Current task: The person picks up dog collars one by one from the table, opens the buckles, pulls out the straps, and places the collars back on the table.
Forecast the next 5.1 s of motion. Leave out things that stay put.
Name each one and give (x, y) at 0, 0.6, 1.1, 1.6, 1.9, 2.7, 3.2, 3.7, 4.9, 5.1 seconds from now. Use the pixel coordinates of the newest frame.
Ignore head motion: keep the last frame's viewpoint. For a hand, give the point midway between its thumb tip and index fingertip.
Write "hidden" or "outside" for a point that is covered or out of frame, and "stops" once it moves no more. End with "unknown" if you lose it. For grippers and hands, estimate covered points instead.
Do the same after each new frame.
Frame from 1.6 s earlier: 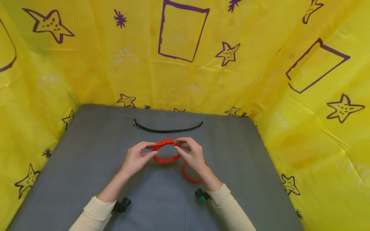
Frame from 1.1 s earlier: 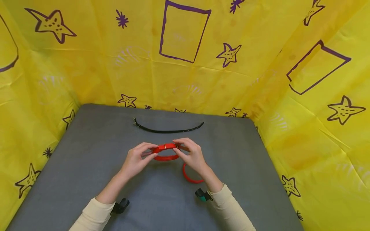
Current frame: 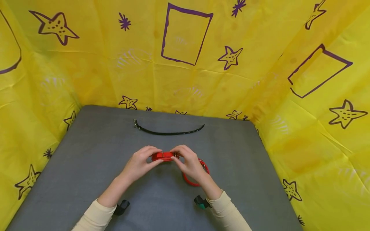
red dog collar: (165, 157) (165, 159) (165, 160) (164, 161) (165, 162) (164, 165) stops

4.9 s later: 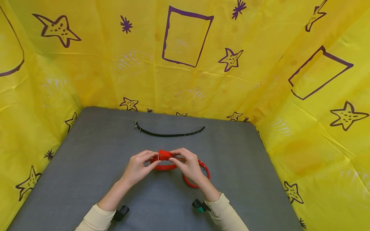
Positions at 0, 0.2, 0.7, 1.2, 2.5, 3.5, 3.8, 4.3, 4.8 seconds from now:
left hand: (156, 161) (157, 161) (160, 161) (162, 162) (162, 163) (163, 157) (162, 154) (161, 154) (159, 154)

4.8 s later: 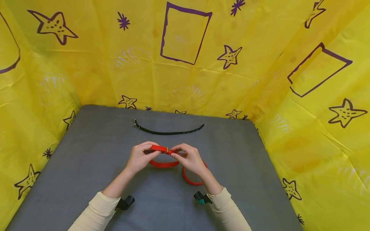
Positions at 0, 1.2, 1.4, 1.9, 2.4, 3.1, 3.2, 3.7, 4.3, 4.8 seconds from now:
red dog collar: (164, 165) (164, 168) (164, 168) (165, 168) (165, 169) (165, 171) (165, 172) (165, 173) (166, 170) (167, 161)
left hand: (157, 152) (159, 154) (158, 153) (159, 155) (160, 158) (157, 157) (156, 157) (153, 154) (143, 147) (134, 141)
right hand: (169, 155) (166, 157) (167, 157) (168, 157) (168, 158) (170, 156) (170, 156) (172, 155) (183, 144) (195, 140)

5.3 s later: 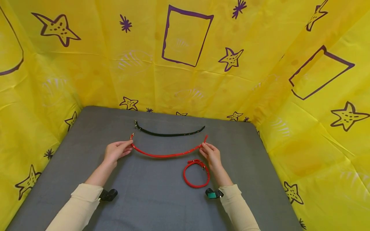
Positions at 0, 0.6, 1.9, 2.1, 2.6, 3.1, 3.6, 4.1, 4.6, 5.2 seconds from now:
left hand: (128, 143) (127, 146) (127, 147) (127, 146) (126, 147) (127, 147) (140, 148) (159, 154) (175, 160) (183, 168)
right hand: (201, 144) (201, 148) (200, 150) (200, 150) (201, 151) (203, 151) (203, 153) (205, 157) (206, 164) (206, 171)

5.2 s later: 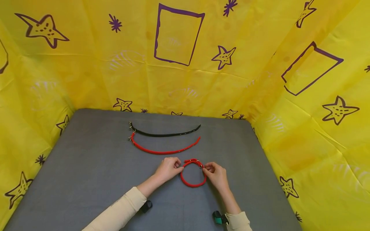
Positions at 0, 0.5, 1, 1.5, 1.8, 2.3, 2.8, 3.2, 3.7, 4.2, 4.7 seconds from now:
red dog collar: (193, 185) (193, 186) (192, 186) (188, 182) (184, 177) (177, 175) (170, 173) (167, 172) (165, 166) stops
left hand: (180, 168) (181, 170) (180, 170) (175, 164) (170, 161) (163, 159) (156, 158) (153, 159) (152, 158) (153, 160) (160, 161)
right hand: (202, 170) (201, 170) (202, 170) (197, 164) (193, 160) (186, 156) (179, 156) (177, 156) (171, 153) (170, 159) (168, 161)

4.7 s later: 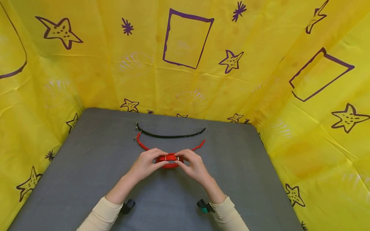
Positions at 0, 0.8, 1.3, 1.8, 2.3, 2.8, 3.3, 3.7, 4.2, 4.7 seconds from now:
red dog collar: (169, 165) (169, 166) (170, 169) (169, 170) (169, 172) (168, 170) (169, 174) stops

